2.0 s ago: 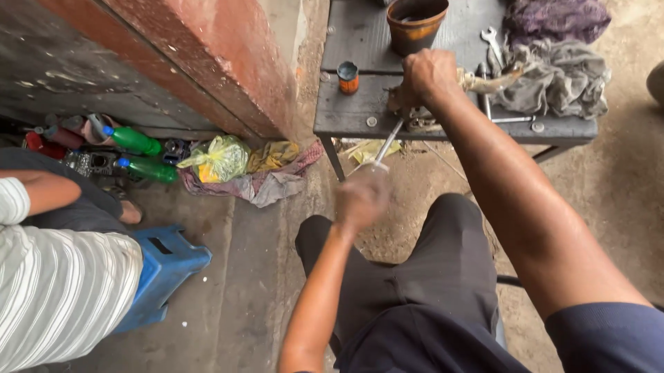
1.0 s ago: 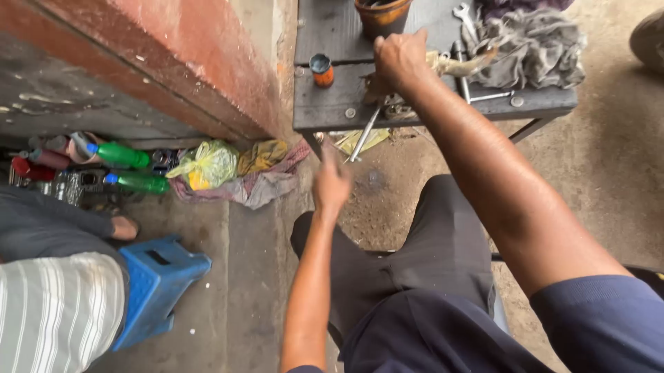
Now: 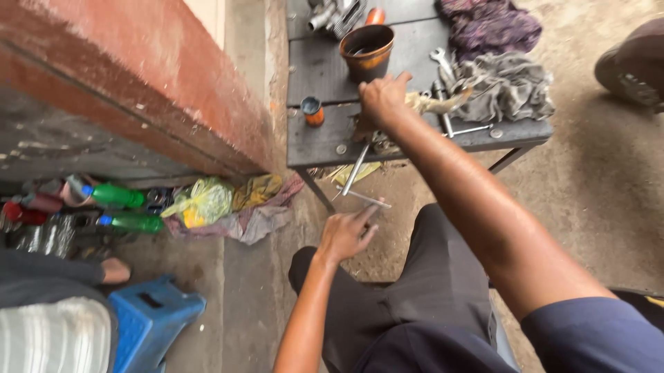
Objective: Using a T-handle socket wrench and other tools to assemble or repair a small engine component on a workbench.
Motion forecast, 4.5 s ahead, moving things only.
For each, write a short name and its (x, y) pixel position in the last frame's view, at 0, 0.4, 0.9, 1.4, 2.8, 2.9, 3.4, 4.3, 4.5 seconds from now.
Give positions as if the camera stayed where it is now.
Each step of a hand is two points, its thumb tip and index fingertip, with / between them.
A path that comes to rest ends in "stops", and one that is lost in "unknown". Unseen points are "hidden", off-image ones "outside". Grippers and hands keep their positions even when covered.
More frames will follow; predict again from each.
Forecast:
left hand: (362, 210)/(358, 193) (349, 203)/(346, 191) (357, 211)/(356, 192) (345, 200)/(341, 188) (355, 204)/(348, 185) (361, 209)/(356, 195) (355, 205)/(352, 185) (347, 203)/(348, 190) (357, 207)/(355, 199)
right hand: (357, 138)/(370, 95) (358, 140)/(371, 108) (357, 137)/(374, 110) (357, 141)/(373, 111) (357, 139)/(370, 100) (359, 139)/(374, 106) (362, 139)/(377, 112) stops

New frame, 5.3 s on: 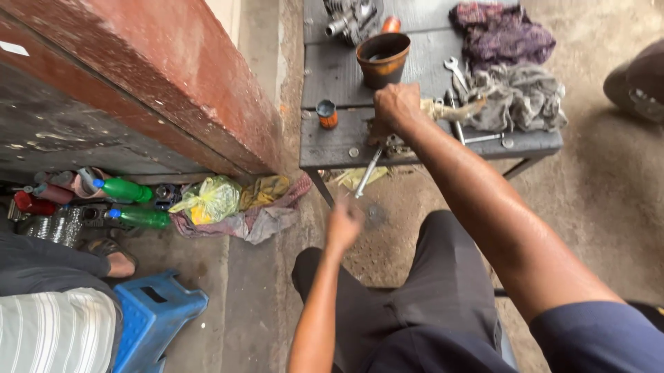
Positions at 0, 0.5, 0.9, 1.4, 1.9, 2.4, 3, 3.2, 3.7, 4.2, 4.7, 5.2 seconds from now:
left hand: (364, 209)/(358, 187) (369, 208)/(368, 191) (357, 204)/(352, 191) (368, 215)/(365, 204) (359, 204)/(356, 188) (366, 209)/(361, 192) (367, 213)/(365, 193) (371, 219)/(368, 198) (358, 210)/(351, 202) (378, 224)/(371, 206) (360, 208)/(357, 197) (373, 217)/(368, 201)
right hand: (372, 145)/(389, 118) (374, 143)/(391, 119) (373, 144)/(388, 119) (370, 143)/(386, 116) (371, 145)/(387, 121) (373, 146)/(386, 115) (371, 141)/(386, 118) (370, 141)/(385, 117) (372, 146)/(386, 121) (372, 141)/(384, 118) (372, 145)/(383, 119) (371, 144)/(380, 104)

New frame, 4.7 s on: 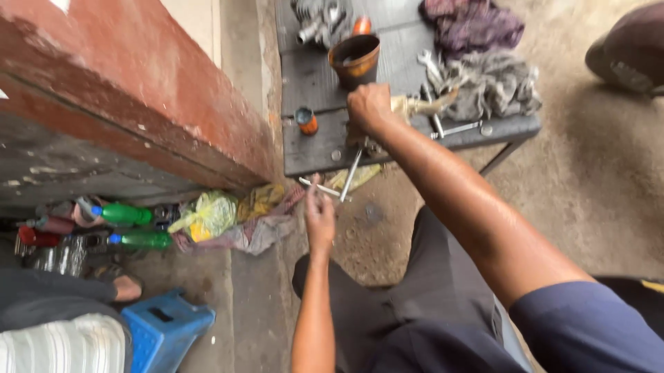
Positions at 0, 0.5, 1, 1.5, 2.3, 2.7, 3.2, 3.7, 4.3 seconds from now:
left hand: (349, 208)/(346, 197) (363, 215)/(357, 200) (349, 206)/(341, 187) (356, 213)/(353, 190) (357, 215)/(347, 188) (363, 216)/(360, 198) (351, 208)/(345, 189) stops
right hand: (356, 145)/(365, 119) (355, 144)/(361, 103) (355, 145)/(367, 120) stops

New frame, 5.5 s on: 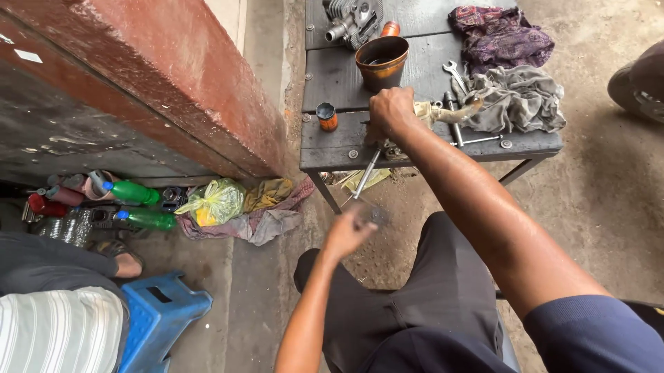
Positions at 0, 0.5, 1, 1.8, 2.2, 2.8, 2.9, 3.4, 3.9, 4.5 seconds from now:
left hand: (367, 220)/(355, 193) (349, 206)/(338, 182) (376, 227)/(366, 202) (365, 214)/(362, 194) (347, 205)/(338, 187) (369, 215)/(366, 197) (359, 208)/(355, 190) (376, 220)/(371, 206) (359, 207)/(352, 191) (352, 210)/(345, 187)

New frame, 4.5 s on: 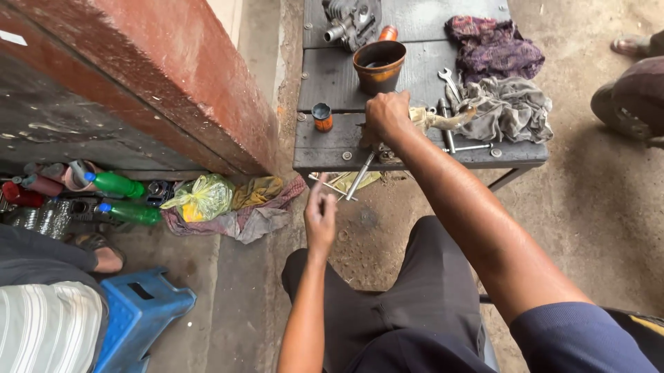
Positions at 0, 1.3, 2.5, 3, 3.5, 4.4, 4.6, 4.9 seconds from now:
left hand: (347, 207)/(341, 184) (344, 206)/(339, 185) (370, 224)/(368, 210) (346, 202)/(343, 190) (366, 224)/(361, 200) (344, 205)/(341, 190) (348, 210)/(346, 190) (357, 217)/(356, 211)

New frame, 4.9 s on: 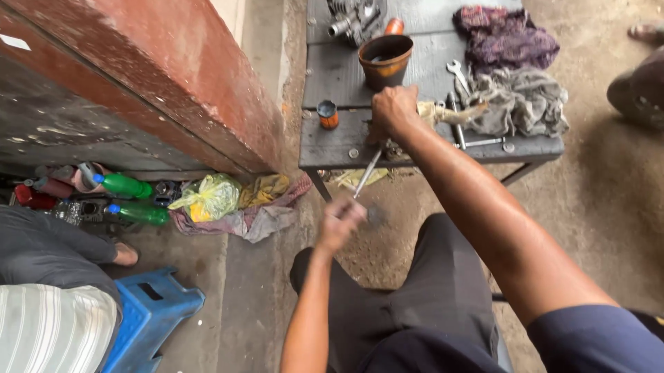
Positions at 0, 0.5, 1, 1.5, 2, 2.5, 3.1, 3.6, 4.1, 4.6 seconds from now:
left hand: (366, 218)/(365, 211) (371, 225)/(366, 205) (373, 217)/(371, 211) (362, 212)/(356, 195) (374, 219)/(376, 212) (364, 213)/(355, 204) (355, 206)/(349, 191) (375, 221)/(370, 208) (356, 206)/(355, 201) (371, 221)/(370, 206)

